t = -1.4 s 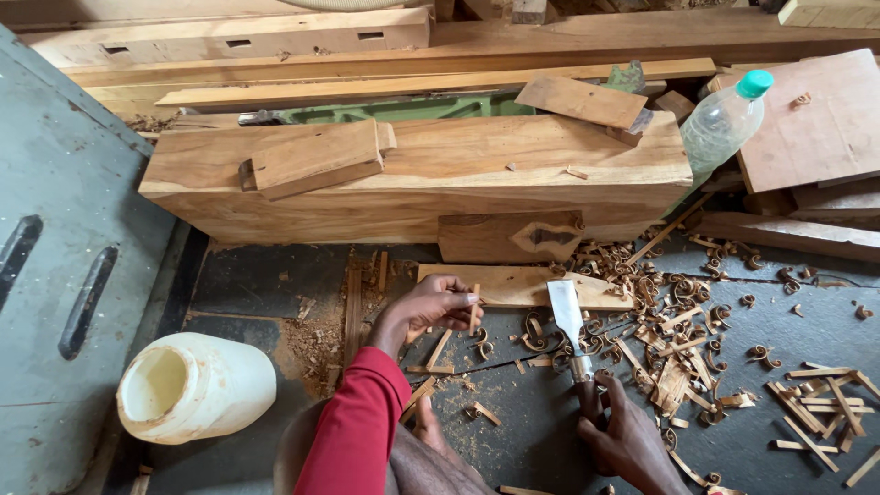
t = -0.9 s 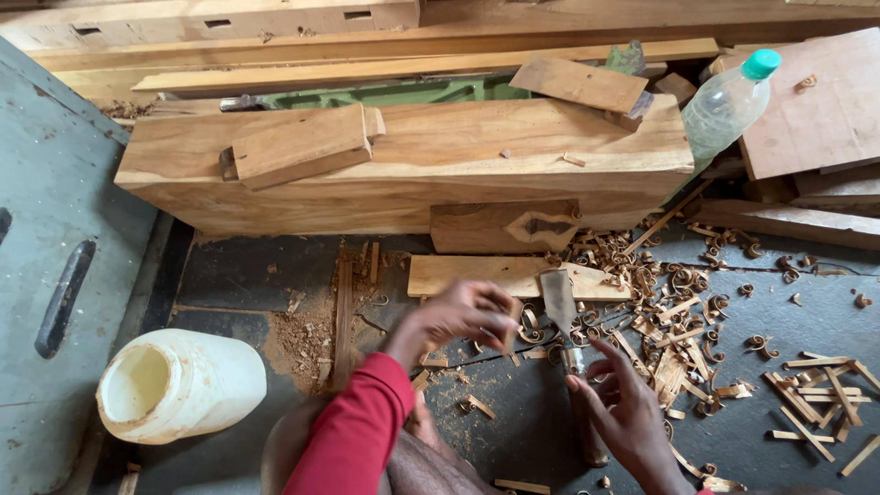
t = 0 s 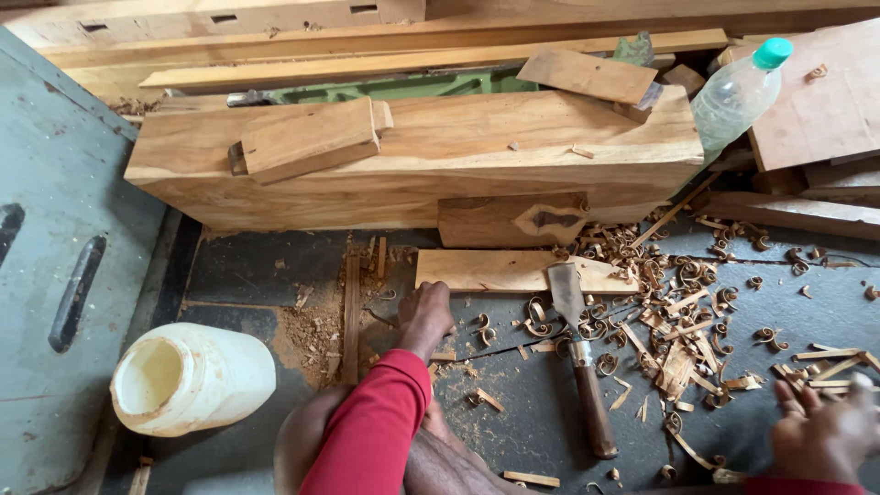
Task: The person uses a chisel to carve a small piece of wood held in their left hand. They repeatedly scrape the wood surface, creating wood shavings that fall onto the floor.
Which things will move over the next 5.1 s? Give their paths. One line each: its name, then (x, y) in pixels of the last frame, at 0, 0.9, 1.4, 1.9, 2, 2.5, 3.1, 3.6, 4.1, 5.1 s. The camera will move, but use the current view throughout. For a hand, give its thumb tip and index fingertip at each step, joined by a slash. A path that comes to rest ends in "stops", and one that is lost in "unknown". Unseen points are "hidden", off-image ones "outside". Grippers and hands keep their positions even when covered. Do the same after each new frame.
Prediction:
wide chisel with dark wooden handle: (580, 352) (577, 345) (585, 343) (587, 344) (588, 343) (588, 345) (596, 343) (584, 356) (556, 357) (542, 353)
small wooden peg: hidden (512, 293) (510, 297) (516, 292) (524, 282) (520, 261) (503, 275) (508, 253) (517, 260) (517, 254)
left hand: (443, 321)/(439, 311) (505, 282)/(507, 270) (507, 278)/(505, 273) (505, 272)/(501, 270) (504, 277)/(500, 268) (502, 275)/(500, 251) (511, 294)/(506, 263) (515, 264)/(500, 258) (528, 264)/(506, 265) (537, 309)/(481, 238)
right hand: (856, 371)/outside (569, 388)/(597, 359) (584, 386)/(603, 358) (589, 386)/(603, 363) (589, 383)/(604, 362) (585, 381)/(603, 361) (594, 381)/(610, 361) (570, 401)/(593, 374) (553, 402)/(571, 356) (539, 389)/(556, 344)

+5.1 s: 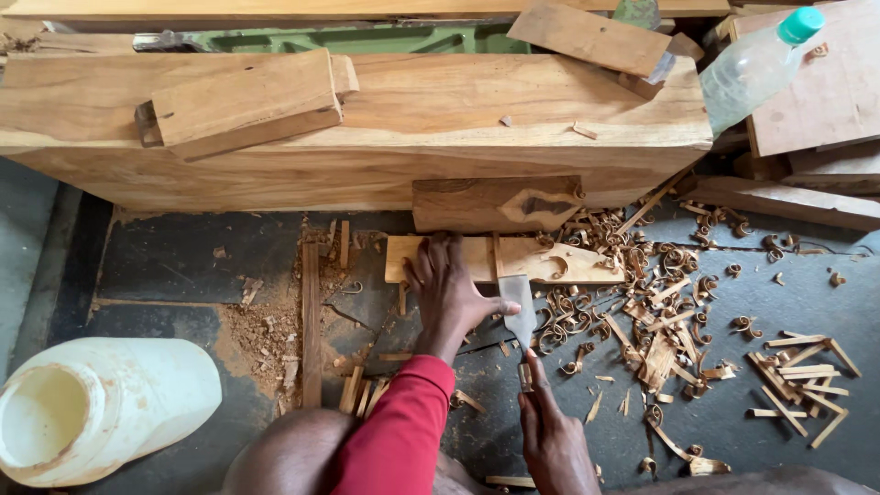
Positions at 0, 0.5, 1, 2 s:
wide chisel with dark wooden handle: (527, 363) (519, 341) (555, 321) (529, 350)
left hand: (515, 310)/(451, 229) (509, 278)/(434, 221) (485, 266)/(458, 246) (521, 291)/(470, 238)
right hand: (521, 399)/(537, 347) (512, 368)/(526, 318) (539, 355)/(560, 311) (524, 386)/(535, 337)

